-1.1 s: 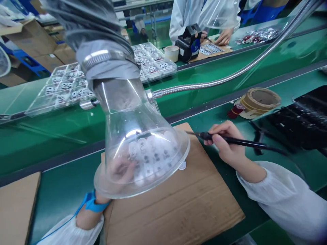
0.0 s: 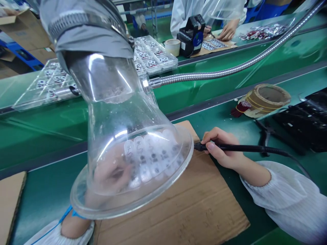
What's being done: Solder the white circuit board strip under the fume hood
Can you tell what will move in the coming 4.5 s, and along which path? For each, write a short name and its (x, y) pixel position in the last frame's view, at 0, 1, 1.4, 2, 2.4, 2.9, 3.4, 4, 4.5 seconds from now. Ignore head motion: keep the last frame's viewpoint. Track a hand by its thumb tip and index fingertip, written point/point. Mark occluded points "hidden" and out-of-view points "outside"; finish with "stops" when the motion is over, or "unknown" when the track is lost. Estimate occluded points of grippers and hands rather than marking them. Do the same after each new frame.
black soldering iron: (222, 147) (216, 150) (228, 148) (206, 153) (205, 153) (202, 154) (201, 153) (189, 155) (190, 157)
left hand: (131, 164)/(126, 176) (131, 164)/(126, 171) (121, 166)/(126, 159) (125, 167)/(123, 173) (121, 168)/(125, 168) (124, 168)/(126, 169) (125, 168)/(131, 161) (115, 163)/(112, 173) (119, 163)/(118, 169)
right hand: (204, 144)/(204, 145) (200, 145)/(201, 147) (211, 139)/(209, 146) (192, 147)/(193, 150) (197, 144)/(196, 150) (187, 149)/(188, 151) (187, 149)/(188, 151) (183, 148)/(179, 148) (180, 151)/(175, 146)

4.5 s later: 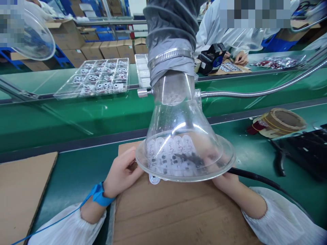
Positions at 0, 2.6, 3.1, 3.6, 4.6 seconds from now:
black soldering iron: (212, 164) (202, 165) (201, 168) (197, 170) (188, 174)
left hand: (146, 160)/(143, 165) (136, 155)/(129, 164) (138, 156)/(132, 166) (126, 155)/(122, 164) (129, 155)/(125, 164)
right hand: (202, 157)/(198, 153) (192, 160)/(192, 160) (185, 162)/(186, 162) unknown

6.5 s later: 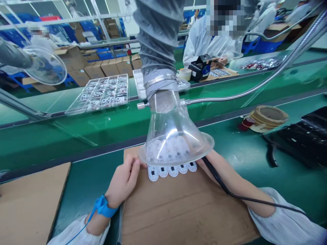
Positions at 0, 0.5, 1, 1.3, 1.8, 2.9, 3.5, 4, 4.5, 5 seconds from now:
black soldering iron: (199, 171) (210, 173) (211, 175) (219, 177) (242, 166) (239, 175) (237, 175) (236, 176) (230, 174) (229, 177)
thin solder wire: (142, 162) (183, 169) (190, 172) (185, 176) hidden hidden hidden hidden hidden hidden
left hand: (140, 160)/(140, 165) (178, 172)/(179, 176) (184, 174)/(185, 178) (170, 172)/(170, 175) (156, 169)/(155, 168) (159, 167)/(158, 167) (160, 167)/(160, 168) (160, 168)/(160, 168) (156, 166)/(158, 167) (158, 165)/(159, 167)

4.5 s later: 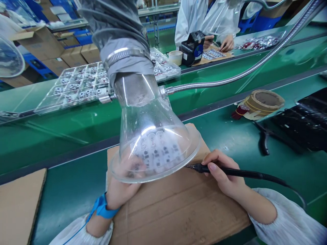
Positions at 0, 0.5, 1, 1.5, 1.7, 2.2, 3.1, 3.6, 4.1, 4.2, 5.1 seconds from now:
black soldering iron: (221, 170) (220, 173) (217, 174) (214, 175) (213, 175) (217, 175) (207, 175) (205, 173) stops
left hand: (142, 165)/(143, 167) (144, 164)/(145, 166) (145, 165)/(147, 166) (146, 166)/(148, 167) (146, 165)/(148, 166) (136, 164)/(140, 159) (139, 168)/(139, 165) (138, 168)/(139, 169) (139, 169)/(139, 169) (137, 169)/(139, 170) (131, 168)/(132, 170)
right hand: (207, 162)/(205, 167) (205, 164)/(203, 168) (202, 166)/(201, 168) (200, 169)/(199, 170) (199, 170)/(199, 171) (203, 167)/(200, 169) (195, 166)/(193, 170) (192, 167)/(190, 170) (190, 169)/(188, 170) stops

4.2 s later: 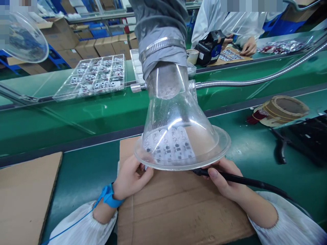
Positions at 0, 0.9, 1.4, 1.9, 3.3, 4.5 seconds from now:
black soldering iron: (219, 175) (221, 175) (205, 174) (204, 174) (201, 174) (198, 175)
left hand: (151, 163)/(152, 165) (144, 162)/(145, 164) (145, 163)/(145, 165) (145, 163)/(146, 165) (144, 162)/(145, 165) (134, 159)/(132, 161)
right hand: (205, 169)/(202, 169) (206, 167)/(201, 167) (197, 167)/(192, 169) (195, 167)/(191, 172) (191, 169)/(186, 169) (187, 169)/(186, 169)

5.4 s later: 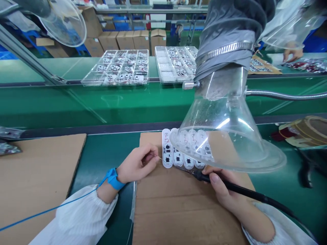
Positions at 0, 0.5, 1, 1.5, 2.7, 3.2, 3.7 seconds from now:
black soldering iron: (219, 182) (216, 181) (214, 182) (217, 180) (212, 182) (219, 176) (278, 177)
left hand: (157, 158)/(156, 160) (158, 158)/(157, 160) (158, 158)/(157, 161) (158, 158)/(156, 161) (156, 160)/(156, 163) (156, 159)/(155, 162) (154, 153)/(152, 153)
right hand: (208, 173)/(203, 173) (207, 173)/(201, 174) (204, 174)/(197, 171) (209, 172)/(202, 174) (200, 179)/(193, 172) (209, 174)/(200, 170) (271, 166)/(260, 160)

